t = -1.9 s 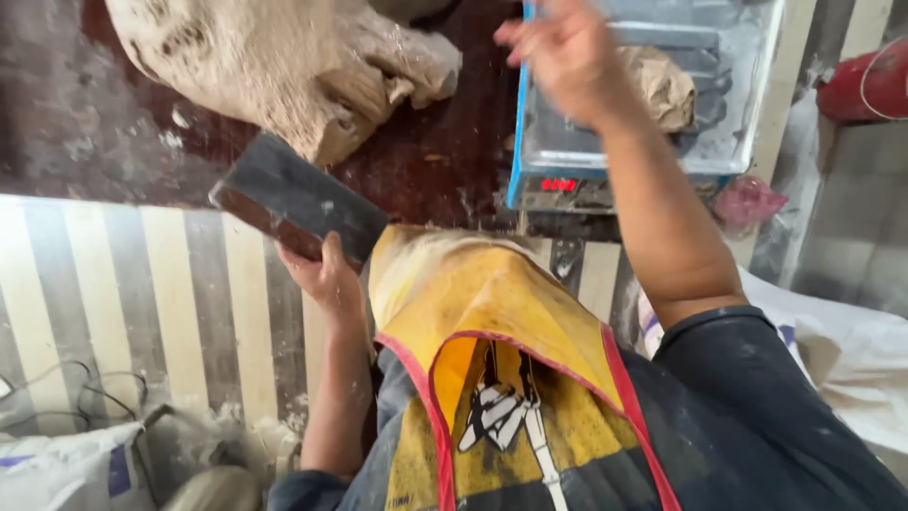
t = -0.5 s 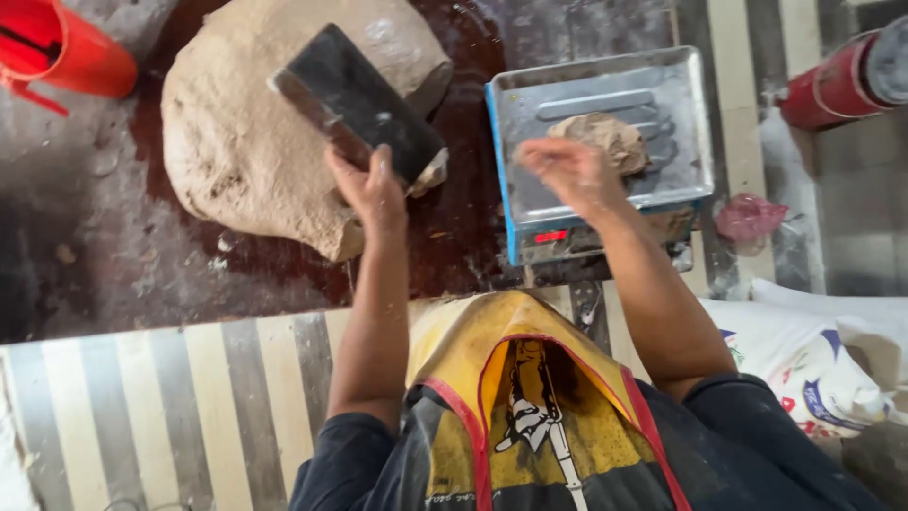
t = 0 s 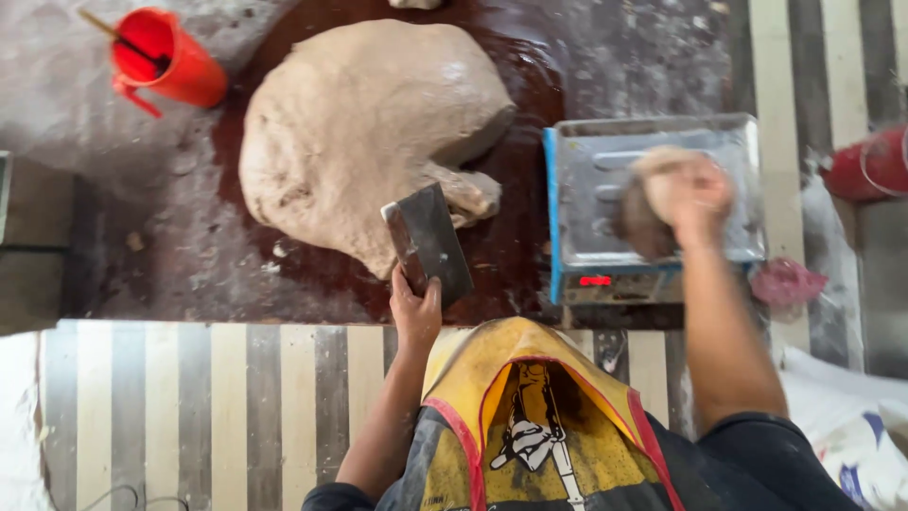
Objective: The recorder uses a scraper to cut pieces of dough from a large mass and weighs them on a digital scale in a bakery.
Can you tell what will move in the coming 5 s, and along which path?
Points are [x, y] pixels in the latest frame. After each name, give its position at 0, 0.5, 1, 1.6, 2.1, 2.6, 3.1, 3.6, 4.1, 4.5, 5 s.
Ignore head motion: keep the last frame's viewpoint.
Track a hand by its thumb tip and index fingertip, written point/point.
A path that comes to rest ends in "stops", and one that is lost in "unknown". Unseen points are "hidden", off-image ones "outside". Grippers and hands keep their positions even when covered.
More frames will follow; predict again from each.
metal dough scraper: [427, 247] [341, 246] [273, 214] [443, 125] [511, 136] [458, 195] [434, 218] [382, 252] [420, 205] [455, 168] [436, 186]
oval lump of dough: [670, 179] [538, 16] outside stops
rough lump of dough: hidden hidden hidden [467, 192] [489, 224] [468, 214] [538, 265] [624, 171] [624, 171] [624, 171] [612, 178]
left hand: [433, 279]/[415, 260] [347, 282]/[330, 264] [282, 242]/[269, 229] [417, 163]/[418, 121] [496, 169]/[498, 134] [442, 227]/[442, 195] [431, 245]/[423, 222] [390, 277]/[363, 260] [408, 240]/[403, 207] [438, 195]/[436, 166] [426, 216]/[421, 187]
right hand: [686, 171]/[690, 162] [547, 10]/outside [329, 18]/outside [458, 180]/[476, 151] [472, 225]/[495, 205] [465, 222]/[478, 199] [529, 276]/[565, 242] [477, 226]/[484, 203] [443, 214]/[444, 207] [457, 239]/[459, 229] [561, 179]/[593, 151]

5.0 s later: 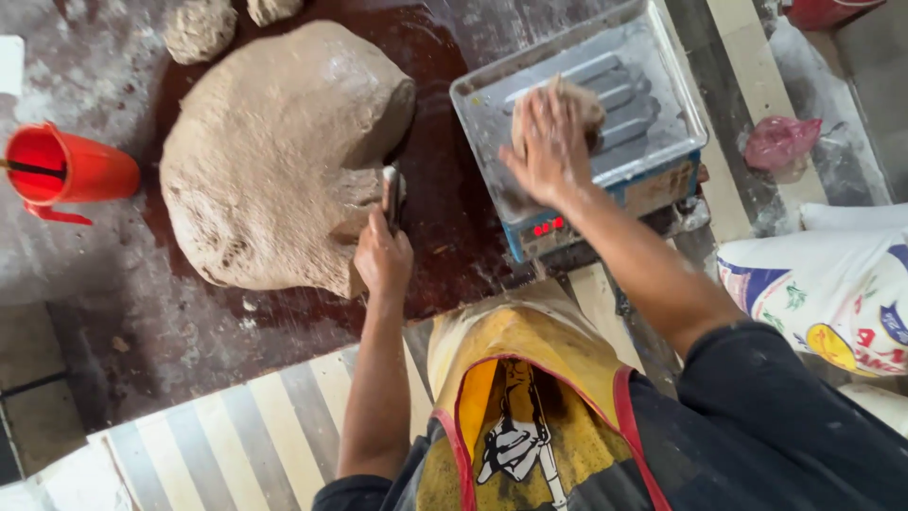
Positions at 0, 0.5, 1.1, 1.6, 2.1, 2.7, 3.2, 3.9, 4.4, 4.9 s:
metal dough scraper: [392, 199] [395, 272] [362, 247] [370, 224] [373, 263] [374, 279] [349, 278] [292, 236] [408, 142] [306, 208]
rough lump of dough: [559, 116] [582, 112] [582, 112] [582, 112] [582, 112] [589, 92] [261, 29] [206, 22] [176, 18] [176, 18]
left hand: [396, 232]/[378, 207] [402, 295]/[379, 277] [367, 273]/[339, 256] [378, 250]/[353, 234] [377, 283]/[353, 267] [383, 304]/[360, 285] [355, 303]/[333, 286] [300, 267]/[276, 253] [392, 177]/[391, 155] [310, 230]/[284, 210]
right hand: [509, 139]/[529, 98] [663, 119]/[671, 101] [390, 194]/[388, 183] [403, 206]/[405, 194] [400, 209]/[395, 193] [591, 77]/[598, 62] [301, 41]/[263, 8] [299, 107]/[294, 93] [409, 209]/[416, 194] [407, 255]/[407, 186]

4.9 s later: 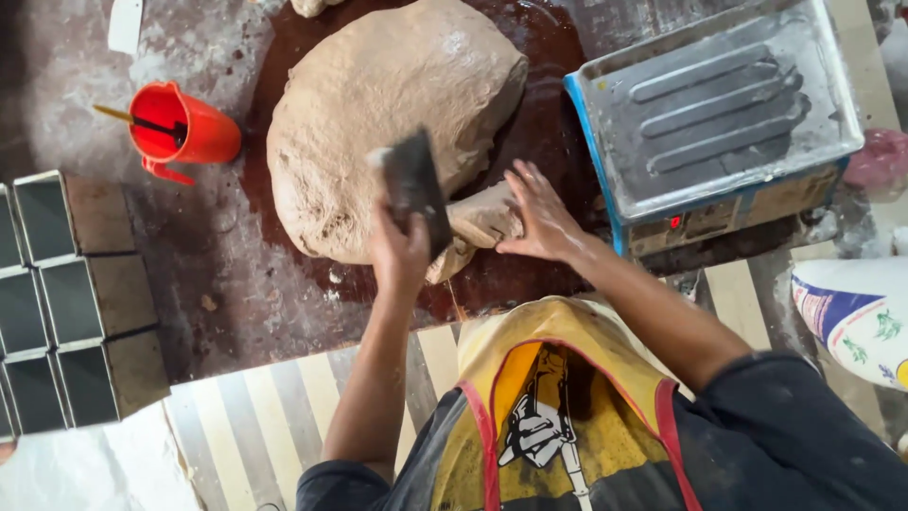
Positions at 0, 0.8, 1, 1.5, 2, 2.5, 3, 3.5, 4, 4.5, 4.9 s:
metal dough scraper: [413, 189] [494, 189] [493, 229] [438, 261] [461, 186] [473, 230] [476, 241] [489, 242] [490, 253] [489, 251] [458, 249]
curled lump of dough: [482, 219] [644, 173] [686, 113] [725, 125] [725, 125] [694, 112] [658, 124] [658, 124] [643, 120] [700, 44] hidden
left hand: [415, 211]/[392, 189] [495, 226]/[473, 184] [489, 258]/[467, 223] [438, 282]/[400, 250] [467, 208]/[422, 180] [475, 243]/[436, 223] [477, 266]/[451, 235] [489, 276]/[472, 239] [486, 282]/[471, 246] [485, 281]/[467, 246] [462, 278]/[434, 254]
right hand: [500, 245]/[511, 176] [622, 199]/[663, 156] [635, 153]/[684, 103] [478, 220]/[475, 195] [513, 227]/[510, 225] [613, 154]/[664, 96] [851, 119]/[847, 110] [781, 121]/[789, 103] [610, 126]/[636, 88] [725, 18]/[731, 2] outside

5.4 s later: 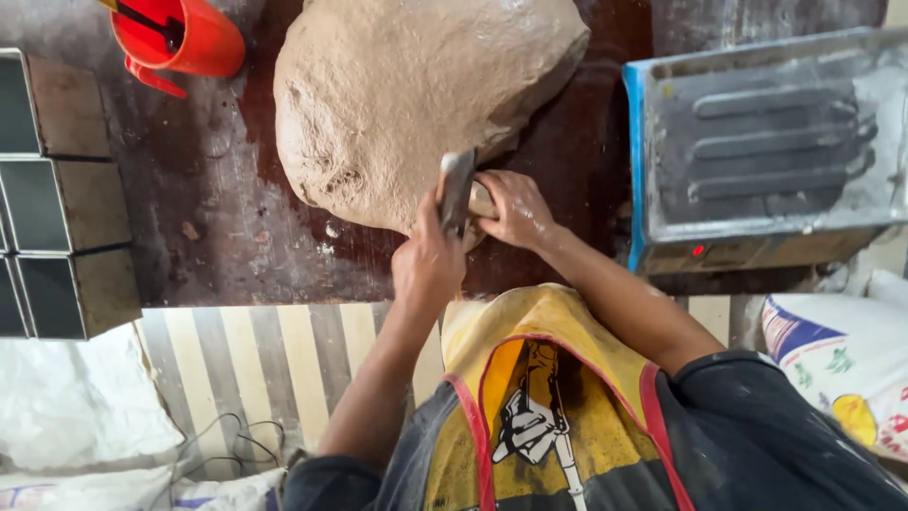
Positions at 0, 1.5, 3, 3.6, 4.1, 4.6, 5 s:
metal dough scraper: [455, 192] [446, 231] [455, 273] [453, 285] [397, 283] [286, 286] [269, 276]
craggy lump of dough: [481, 202] [585, 251] [710, 172] [813, 140] [538, 88] outside outside
left hand: [450, 231]/[423, 188] [445, 251]/[422, 209] [460, 303]/[445, 283] [455, 312]/[444, 303] [403, 317]/[387, 300] [299, 312]/[287, 309] [282, 301]/[274, 300]
right hand: [477, 219]/[480, 170] [588, 241]/[607, 219] [762, 182]/[797, 144] [877, 120]/[863, 93] [505, 115]/[497, 74] outside outside

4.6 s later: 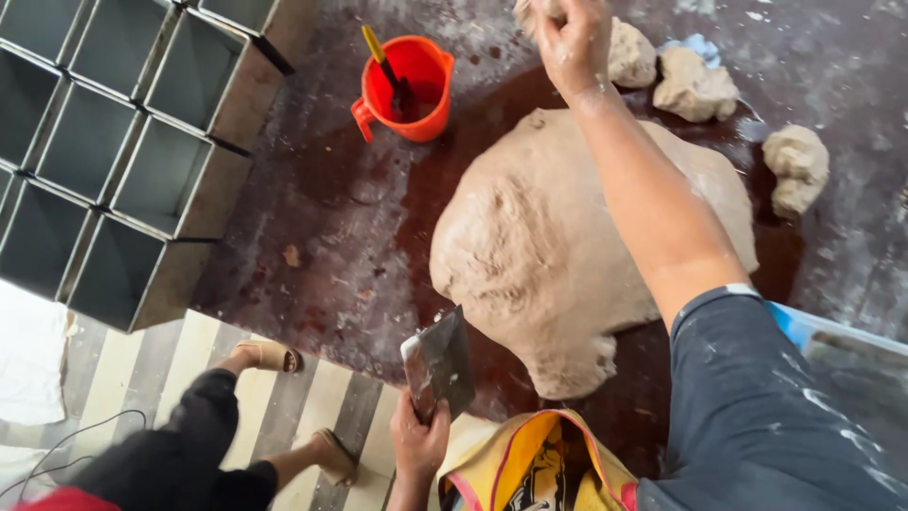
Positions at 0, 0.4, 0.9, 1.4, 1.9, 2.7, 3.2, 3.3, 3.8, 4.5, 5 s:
metal dough scraper: [438, 365] [411, 336] [413, 334] [404, 341] [406, 343] [506, 295] [590, 366] [594, 375] [642, 398] [618, 375] [658, 401]
craggy lump of dough: [536, 14] [513, 78] stops
round lump of dough: hidden hidden hidden hidden hidden hidden hidden hidden [653, 437] [677, 478] [650, 467]
left hand: [442, 398]/[430, 388] [416, 369]/[407, 364] [418, 365]/[409, 359] [411, 372]/[402, 361] [413, 373]/[402, 359] [504, 334]/[490, 292] [567, 403]/[570, 357] [572, 410]/[576, 364] [605, 412]/[611, 393] [594, 404]/[595, 383] [618, 415]/[638, 384]
right hand: [543, 0]/outside [488, 67]/[481, 47] [543, 103]/[549, 103] [540, 96]/[546, 96] [552, 97]/[555, 94] outside outside outside [588, 399]/[661, 388] [630, 476]/[677, 464] [616, 447]/[632, 434]

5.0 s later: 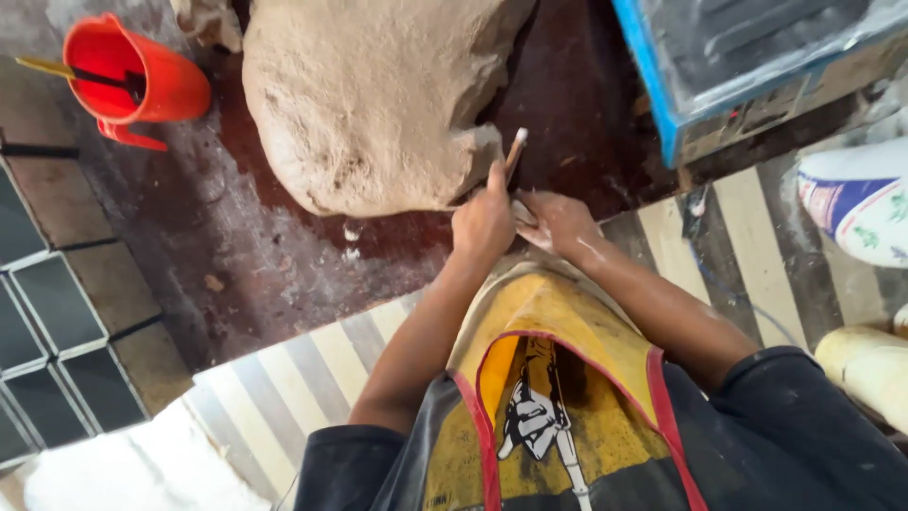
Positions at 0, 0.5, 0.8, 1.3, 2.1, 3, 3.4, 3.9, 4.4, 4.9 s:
metal dough scraper: [512, 160] [465, 171] [446, 230] [395, 256] [466, 209] [461, 204] [435, 184] [433, 208] [437, 211] [445, 235]
round lump of dough: [524, 216] outside outside outside outside outside outside outside outside outside
left hand: [495, 202]/[488, 164] [465, 204]/[450, 172] [457, 260]/[428, 242] [409, 278]/[371, 274] [459, 242]/[441, 210] [459, 227]/[439, 203] [432, 205]/[412, 188] [433, 233]/[410, 205] [442, 242]/[413, 216] [451, 259]/[423, 237]
right hand: [516, 225]/[524, 203] outside [634, 58]/[638, 46] [453, 229]/[443, 207] [488, 217]/[487, 199] outside [516, 159]/[514, 138] [491, 215]/[481, 170] outside outside

